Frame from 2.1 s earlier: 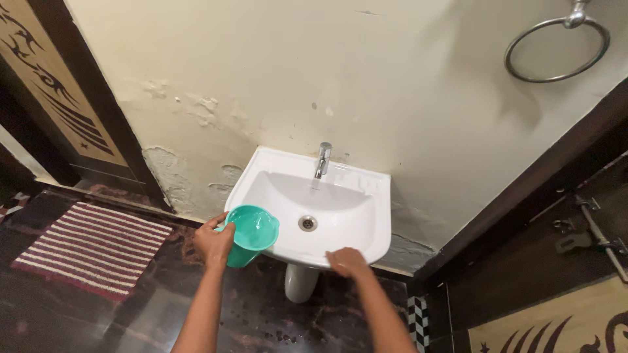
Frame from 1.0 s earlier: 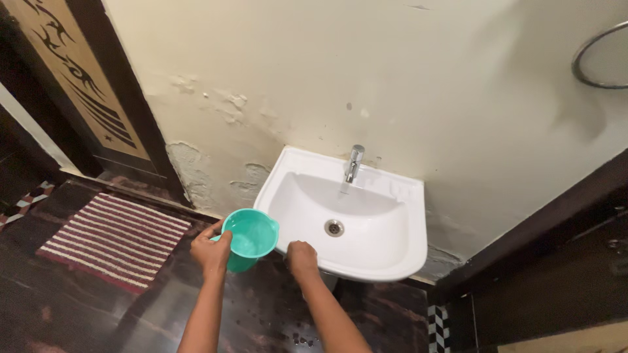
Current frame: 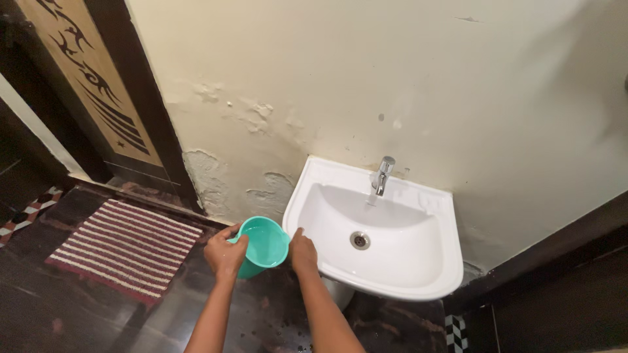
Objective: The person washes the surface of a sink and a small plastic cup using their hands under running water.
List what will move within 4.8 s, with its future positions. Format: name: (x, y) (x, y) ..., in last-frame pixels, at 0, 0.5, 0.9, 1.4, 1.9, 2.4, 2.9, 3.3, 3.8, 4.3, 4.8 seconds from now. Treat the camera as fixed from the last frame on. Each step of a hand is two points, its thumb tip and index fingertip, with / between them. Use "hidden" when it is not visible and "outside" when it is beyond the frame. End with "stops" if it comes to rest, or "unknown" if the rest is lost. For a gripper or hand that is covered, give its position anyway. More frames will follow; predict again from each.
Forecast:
teal plastic mug: (261, 246) (263, 237) (257, 238) (260, 240) (279, 240) (309, 241) (312, 238) (322, 240) (363, 234) (331, 229) (307, 224)
left hand: (243, 235)/(237, 224) (243, 231)/(236, 221) (235, 230)/(230, 220) (238, 234)/(233, 223) (258, 231)/(252, 220) (292, 227)/(286, 215) (293, 226)/(287, 213) (303, 226)/(297, 212) (350, 220)/(347, 208) (312, 218)/(307, 205) (287, 216)/(280, 204)
right hand: (298, 241)/(303, 231) (273, 227)/(289, 202) (290, 252)/(294, 228) (279, 216)/(294, 199) (311, 254)/(314, 251) (322, 238)/(315, 237) (370, 285)/(370, 283) (345, 282)/(340, 276) (384, 256)/(378, 258) (409, 281)/(411, 271) (317, 265)/(315, 263)

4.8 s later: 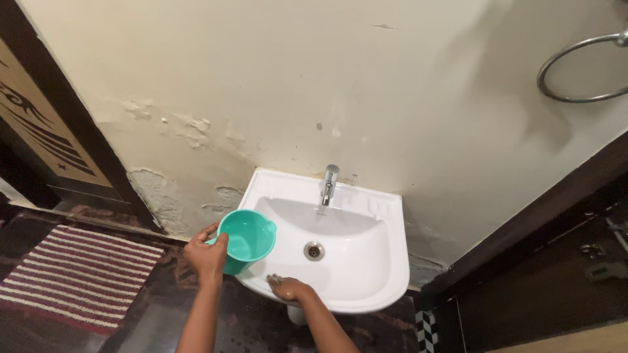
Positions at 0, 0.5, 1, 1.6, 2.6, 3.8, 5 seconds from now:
teal plastic mug: (245, 240) (238, 240) (237, 237) (232, 232) (208, 239) (228, 241) (326, 257)
left hand: (222, 234)/(216, 222) (217, 238)/(211, 228) (215, 239)/(208, 227) (208, 236)/(202, 226) (185, 233)/(180, 223) (215, 227)/(212, 214) (287, 245)/(289, 240)
right hand: (268, 279)/(269, 275) (312, 287)/(312, 287) (263, 283)/(252, 271) (249, 259)/(247, 249) (233, 257)/(235, 225) (264, 240)/(257, 232) (325, 267)/(329, 260)

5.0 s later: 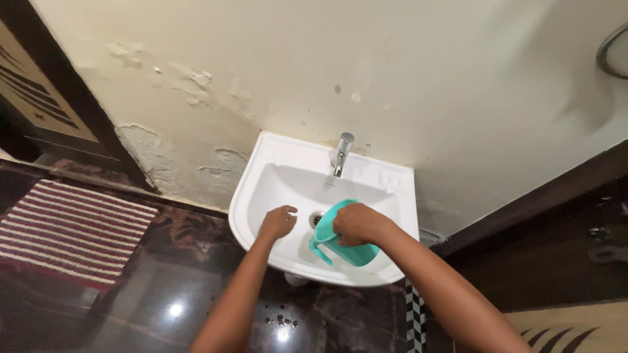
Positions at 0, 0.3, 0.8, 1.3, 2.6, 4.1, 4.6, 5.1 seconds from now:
teal plastic mug: (345, 233) (339, 222) (344, 229) (316, 209) (325, 195) stops
left hand: (293, 217)/(294, 212) (301, 211)/(304, 207) (256, 218)/(251, 183) (256, 211)/(254, 178) (254, 201)/(252, 168) (256, 187)/(250, 167) stops
right hand: (343, 244)/(347, 236) (344, 233)/(349, 229) (342, 240)/(348, 235) (315, 222)/(320, 223) (258, 182)/(255, 173) (297, 161)/(320, 152) (281, 158)/(298, 146) (270, 153)/(291, 143)

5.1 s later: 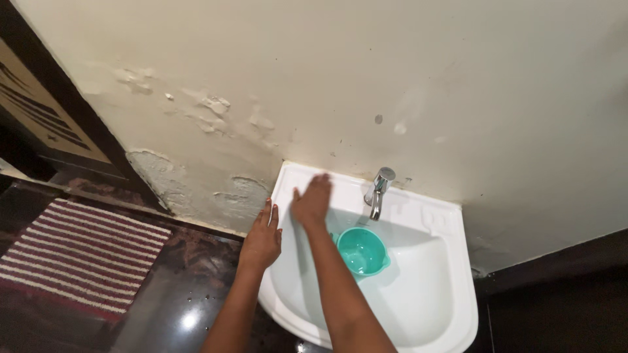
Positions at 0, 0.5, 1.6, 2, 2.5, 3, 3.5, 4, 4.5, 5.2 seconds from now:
left hand: (280, 230)/(274, 207) (279, 229)/(274, 205) (271, 225)/(264, 227) (265, 252)/(257, 242) (268, 234)/(264, 233) (269, 232)/(265, 234) (269, 230)/(265, 233) (268, 229)/(264, 228) (274, 222)/(273, 208) (288, 203)/(285, 187)
right hand: (295, 191)/(318, 179) (281, 196)/(294, 178) (267, 199)/(269, 200) (257, 239)/(259, 238) (270, 195)/(275, 194) (272, 194)/(280, 194) (271, 202)/(273, 201) (298, 197)/(301, 176) (297, 208)/(298, 177) (295, 213)/(296, 178)

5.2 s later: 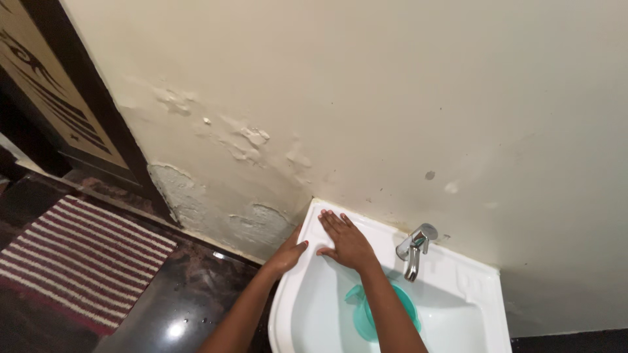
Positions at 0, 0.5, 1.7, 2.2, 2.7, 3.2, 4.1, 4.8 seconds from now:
teal plastic mug: (385, 312) (385, 312) (385, 312) (385, 312) (385, 312) (385, 312) (385, 312) (385, 342)
left hand: (307, 240)/(305, 221) (308, 232)/(306, 224) (303, 245)/(297, 241) (310, 231)/(301, 222) (309, 252)/(301, 225) (310, 252)/(306, 226) (329, 260)/(348, 233) (331, 250)/(325, 225)
right hand: (316, 254)/(321, 216) (313, 251)/(318, 212) (314, 253)/(320, 213) (314, 252)/(321, 212) (321, 249)/(361, 228) (379, 291)/(379, 290) (339, 272)/(346, 258) outside/(382, 341)

